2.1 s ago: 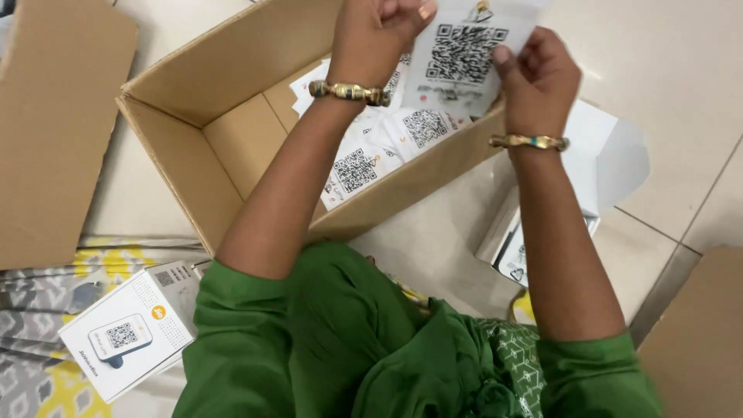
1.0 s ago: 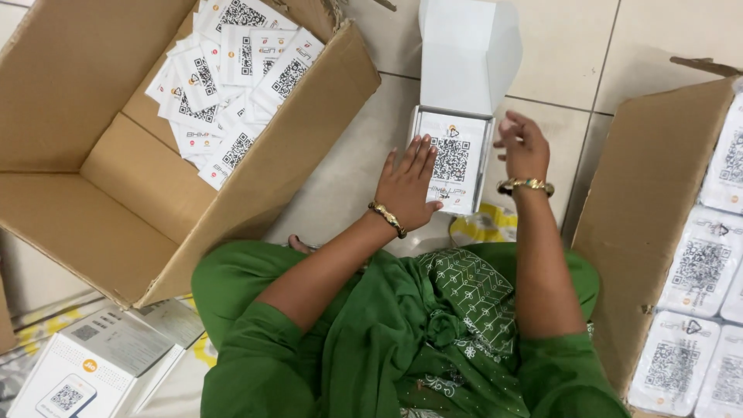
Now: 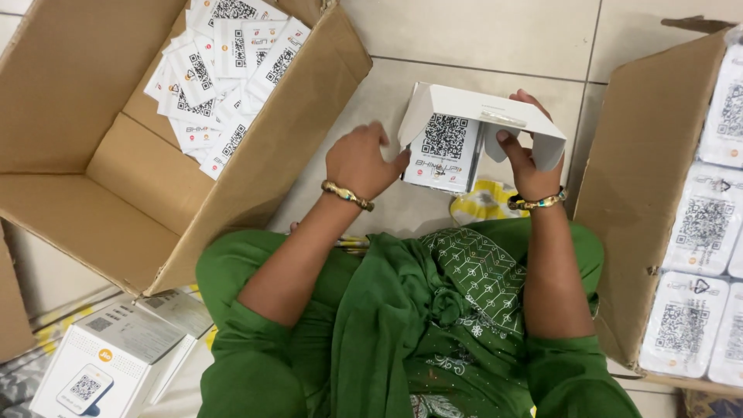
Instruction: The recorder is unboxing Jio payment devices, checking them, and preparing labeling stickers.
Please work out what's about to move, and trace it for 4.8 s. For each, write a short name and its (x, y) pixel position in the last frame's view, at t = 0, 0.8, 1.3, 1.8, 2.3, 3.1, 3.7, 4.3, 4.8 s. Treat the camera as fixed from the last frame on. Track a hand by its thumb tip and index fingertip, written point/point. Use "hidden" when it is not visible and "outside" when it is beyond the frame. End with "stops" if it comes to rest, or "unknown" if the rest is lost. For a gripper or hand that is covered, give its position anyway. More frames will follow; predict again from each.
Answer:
white Jio product box: (459, 134) (446, 146) (443, 143) (446, 135) (443, 123) (440, 92) hidden hidden hidden
left hand: (405, 158)/(382, 143) (387, 140)/(425, 128) (416, 181)/(401, 172) (411, 196)/(420, 113) (415, 162)/(427, 138) (412, 140)/(423, 121) (404, 59)/(400, 47) (188, 368)/(180, 362) (146, 407)/(152, 410)
right hand: (501, 134)/(522, 96) (527, 183)/(493, 134) (452, 201)/(454, 187) (451, 201)/(483, 125) (454, 179)/(453, 140) (455, 143)/(452, 120) (434, 71)/(428, 61) (259, 273)/(244, 260) (204, 358)/(176, 323)

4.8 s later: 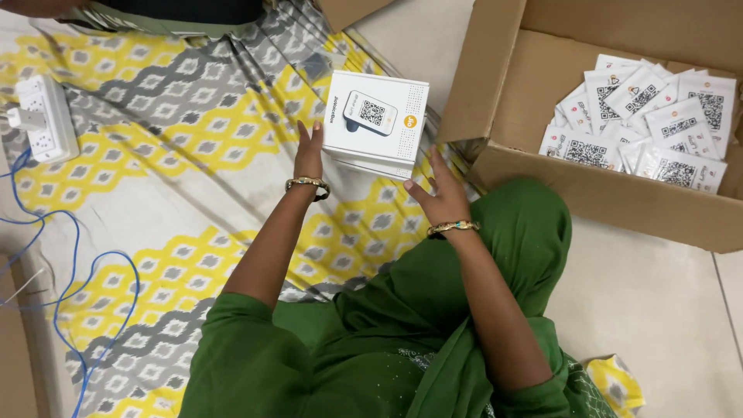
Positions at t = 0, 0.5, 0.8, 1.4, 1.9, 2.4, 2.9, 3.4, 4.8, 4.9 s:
white Jio product box: (375, 118) (438, 114) outside (709, 389) (690, 383) (696, 401) outside outside (709, 402) (689, 388)
left hand: (317, 122)/(296, 119) (368, 157)/(365, 132) (619, 330)/(633, 243) (680, 383)/(623, 351) (668, 392)/(616, 365) (640, 378)/(616, 357) (658, 400)/(660, 394) (639, 399)/(686, 412) (595, 390)/(609, 378) (592, 385)/(608, 375)
right hand: (407, 183)/(435, 145) (469, 221)/(523, 162) outside outside (708, 407)/(725, 410) outside outside/(699, 417) outside (692, 410)/(727, 407) (650, 389)/(687, 385)

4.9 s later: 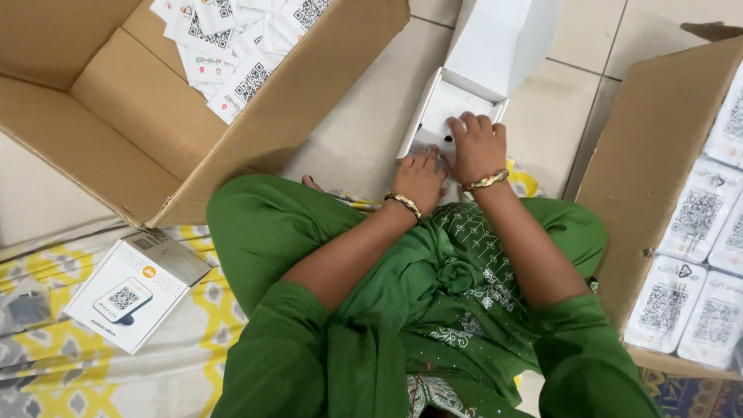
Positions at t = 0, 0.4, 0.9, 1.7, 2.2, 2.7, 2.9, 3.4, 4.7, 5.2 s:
white Jio product box: (457, 116) (456, 130) (450, 93) stops
plastic-wrapped QR payment device: hidden hidden outside outside outside (560, 179) (489, 143) (458, 128) (422, 66) (422, 66)
left hand: (443, 189)/(439, 169) (437, 197)/(430, 165) (567, 216)/(559, 192) (682, 312)/(682, 298) outside (564, 114)/(543, 102) (476, 126)/(454, 91) (441, 168)/(438, 103) outside outside
right hand: (447, 152)/(449, 121) (455, 145)/(451, 131) (705, 300)/(729, 291) outside outside (609, 156)/(621, 126) (532, 114)/(543, 94) (483, 108)/(499, 92) outside outside

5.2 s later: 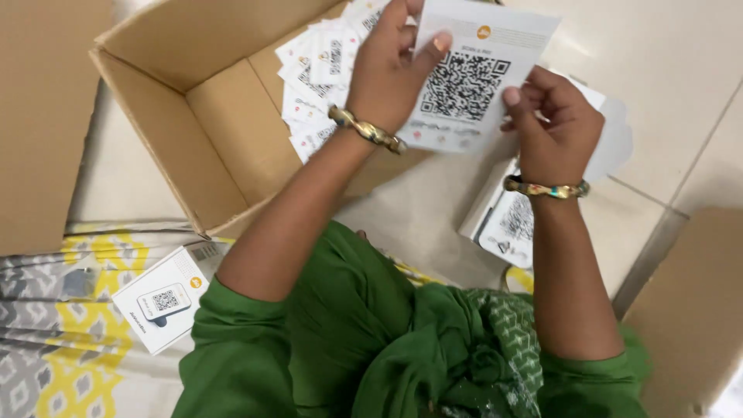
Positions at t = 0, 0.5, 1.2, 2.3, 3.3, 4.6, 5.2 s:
white Jio product box: (522, 209) (522, 209) (549, 195) (587, 223) (524, 204) (533, 201) outside
white QR code sticker: (470, 79) (526, 207) (530, 216) (550, 234) hidden hidden hidden
left hand: (447, 38)/(439, 23) (488, 223)/(502, 192) (514, 247)/(515, 200) (523, 219)/(556, 162) (482, 242)/(470, 207) (486, 224)/(502, 209) (655, 0)/outside
right hand: (511, 91)/(522, 69) (550, 217)/(570, 202) (684, 164)/(632, 159) (594, 250)/(619, 202) (521, 258)/(528, 243) (516, 245)/(527, 221) (707, 32)/(713, 16)

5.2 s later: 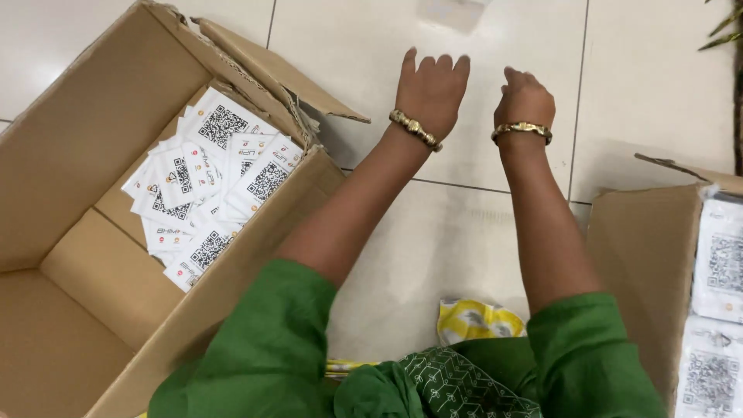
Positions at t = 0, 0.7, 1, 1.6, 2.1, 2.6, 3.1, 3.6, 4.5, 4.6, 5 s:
white Jio product box: outside outside outside outside (403, 248) (443, 242) (453, 260) (462, 266) (453, 258) stops
left hand: (446, 84)/(455, 53) outside outside outside (366, 316)/(364, 275) (429, 281)/(411, 285) (445, 302)/(439, 286) (457, 301)/(450, 287) (457, 311)/(436, 275) (448, 305)/(429, 279) (441, 319)/(426, 274)
right hand: (510, 87)/(509, 73) (253, 357)/(249, 332) outside outside (456, 274)/(456, 214) (484, 236)/(489, 210) (443, 331)/(458, 278) (475, 314)/(496, 275) (452, 283)/(457, 268) (440, 290)/(448, 271) (442, 281)/(451, 264)

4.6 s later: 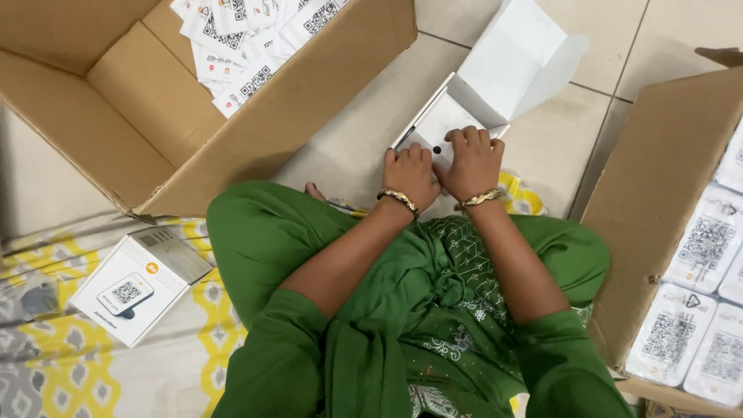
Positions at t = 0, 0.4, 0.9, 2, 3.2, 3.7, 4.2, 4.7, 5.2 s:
white Jio product box: (455, 122) (459, 123) (475, 124) (489, 104) stops
plastic-wrapped QR payment device: hidden hidden hidden outside (479, 196) (455, 183) (471, 181) (471, 147) (456, 142)
left hand: (441, 180)/(426, 152) (430, 192)/(424, 146) (433, 188)/(430, 137) outside (466, 153)/(478, 149) (438, 175)/(450, 158) (464, 168)/(451, 79) (462, 106)/(464, 112) (427, 149)/(426, 103)
right hand: (435, 160)/(448, 140) (439, 154)/(452, 135) (450, 169)/(447, 153) outside (533, 161)/(503, 139) (480, 184)/(483, 133) (499, 183)/(502, 159) (491, 144)/(498, 122) (464, 137)/(498, 131)

